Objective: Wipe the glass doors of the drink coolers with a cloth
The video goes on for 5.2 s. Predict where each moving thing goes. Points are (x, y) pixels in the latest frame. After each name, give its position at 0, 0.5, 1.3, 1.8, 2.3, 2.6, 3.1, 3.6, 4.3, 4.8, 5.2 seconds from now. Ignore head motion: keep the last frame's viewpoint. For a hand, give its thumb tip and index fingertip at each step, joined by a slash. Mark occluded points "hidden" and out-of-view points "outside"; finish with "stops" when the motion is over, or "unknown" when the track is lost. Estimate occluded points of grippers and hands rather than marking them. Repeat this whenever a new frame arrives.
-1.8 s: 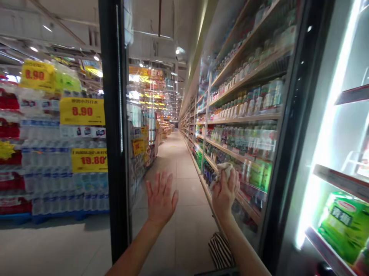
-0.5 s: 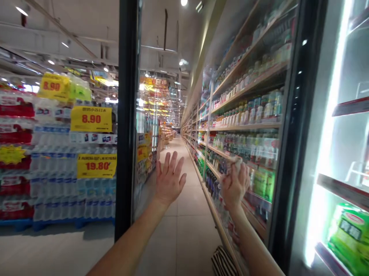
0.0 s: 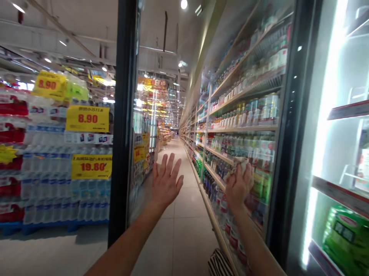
crumpled whitish cloth: (239, 169) (208, 174) (207, 170) (218, 169) (215, 160) (199, 175) (236, 160) (242, 160) (231, 144) (200, 156) (192, 163)
left hand: (182, 175)/(181, 159) (182, 175)/(180, 160) (182, 176)/(180, 161) (181, 176)/(180, 161) (182, 176)/(180, 161) (181, 176)/(180, 161) (180, 177)/(180, 162) (181, 177)/(180, 162) (179, 178)/(179, 163) (178, 180)/(179, 165) (173, 184)/(176, 168)
right hand: (229, 177)/(232, 165) (212, 180)/(211, 168) (211, 176)/(209, 164) (222, 174)/(221, 162) (209, 172)/(208, 161) (204, 180)/(200, 170) (230, 170)/(232, 157) (233, 172)/(236, 159) (221, 158)/(222, 145) (202, 168)/(198, 157) (195, 171)/(189, 159)

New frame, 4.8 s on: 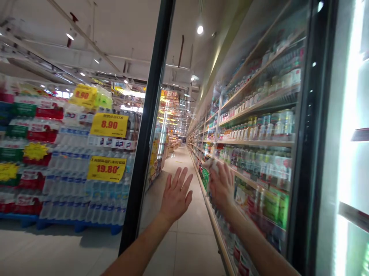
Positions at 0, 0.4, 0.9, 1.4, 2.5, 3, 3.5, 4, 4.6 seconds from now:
crumpled whitish cloth: (214, 169) (205, 175) (198, 171) (184, 163) (179, 166) (193, 190) (177, 177) (175, 155) (194, 181)
left hand: (191, 191)/(193, 176) (186, 195)/(190, 179) (209, 187)/(210, 172) (186, 176)/(190, 166) (182, 182)/(187, 170) (185, 197)/(195, 192) (176, 185)/(184, 178) (179, 174)/(184, 164) (190, 188)/(198, 180)
right hand: (215, 181)/(211, 170) (208, 183)/(204, 171) (214, 187)/(216, 172) (223, 176)/(226, 163) stops

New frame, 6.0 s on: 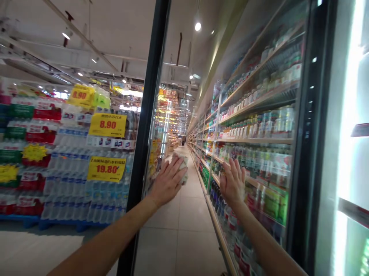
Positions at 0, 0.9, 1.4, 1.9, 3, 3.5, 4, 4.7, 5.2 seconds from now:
crumpled whitish cloth: (180, 166) (192, 173) (186, 161) (174, 156) (177, 158) (179, 170) (193, 177) (194, 168) (186, 165)
left hand: (182, 185)/(188, 175) (196, 183)/(201, 172) (193, 175)/(198, 164) (185, 169)/(189, 156) (188, 172)/(191, 162) (182, 180)/(187, 170) (191, 185)/(199, 175) (197, 179)/(201, 161) (175, 182)/(173, 161)
right hand: (222, 175)/(223, 163) (222, 176)/(223, 163) (222, 175)/(223, 163) (222, 176)/(223, 162) (222, 175)/(223, 162) (222, 175)/(222, 163) (222, 175)/(222, 163) (218, 180)/(218, 165) (175, 177)/(180, 167)

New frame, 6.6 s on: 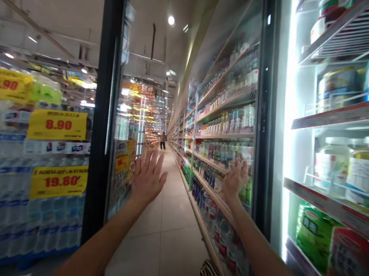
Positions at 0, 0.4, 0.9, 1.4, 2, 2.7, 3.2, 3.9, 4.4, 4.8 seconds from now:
crumpled whitish cloth: (237, 168) (236, 167) (238, 172) (209, 174) (182, 190) (217, 174) (226, 180) (217, 183) (245, 183) (236, 181)
left hand: (165, 171)/(163, 154) (166, 179)/(165, 161) (167, 185)/(165, 168) (168, 195)/(165, 177) (167, 199)/(166, 180) stops
right hand: (227, 169)/(232, 159) (224, 169)/(229, 159) (226, 174)/(231, 164) (197, 183)/(200, 171) (181, 201)/(182, 186) (209, 185)/(208, 173) (213, 190)/(216, 177) (210, 195)/(208, 183) (232, 189)/(235, 178) (222, 191)/(226, 178)

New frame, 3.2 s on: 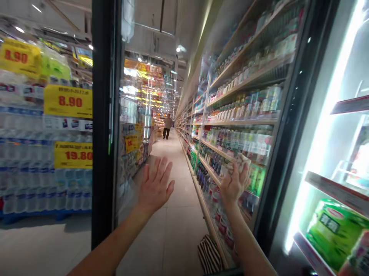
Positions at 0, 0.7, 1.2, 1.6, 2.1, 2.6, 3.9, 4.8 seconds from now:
crumpled whitish cloth: (239, 168) (228, 170) (259, 173) (250, 170) (213, 172) (193, 180) (239, 165) (254, 150)
right hand: (223, 176)/(227, 163) (218, 181)/(218, 168) (243, 177)/(248, 166) (232, 178)/(238, 165) (208, 183)/(207, 169) (197, 188)/(192, 177) (227, 176)/(230, 163) (240, 158)/(244, 145)

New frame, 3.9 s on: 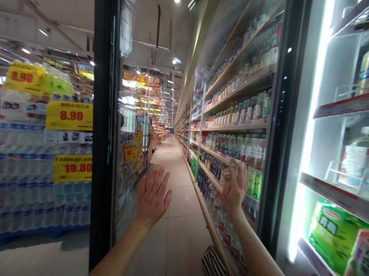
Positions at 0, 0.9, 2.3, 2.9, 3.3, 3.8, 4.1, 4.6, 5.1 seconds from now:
crumpled whitish cloth: (234, 170) (247, 155) (231, 135) (245, 108) (233, 97) (166, 91) (197, 86) (214, 122) (231, 140)
left hand: (171, 189)/(168, 173) (171, 189)/(168, 173) (170, 191)/(168, 174) (153, 125)/(146, 107) (152, 129)/(146, 109) (151, 131)/(145, 111) (150, 132)/(143, 113) (150, 133)/(143, 113) (153, 140)/(146, 120)
right hand: (224, 182)/(225, 169) (235, 163)/(238, 151) (227, 144)/(224, 132) (236, 117)/(236, 104) (224, 108)/(224, 96) (173, 100)/(164, 88) (192, 104)/(185, 91) (221, 130)/(216, 119) (231, 149)/(229, 137)

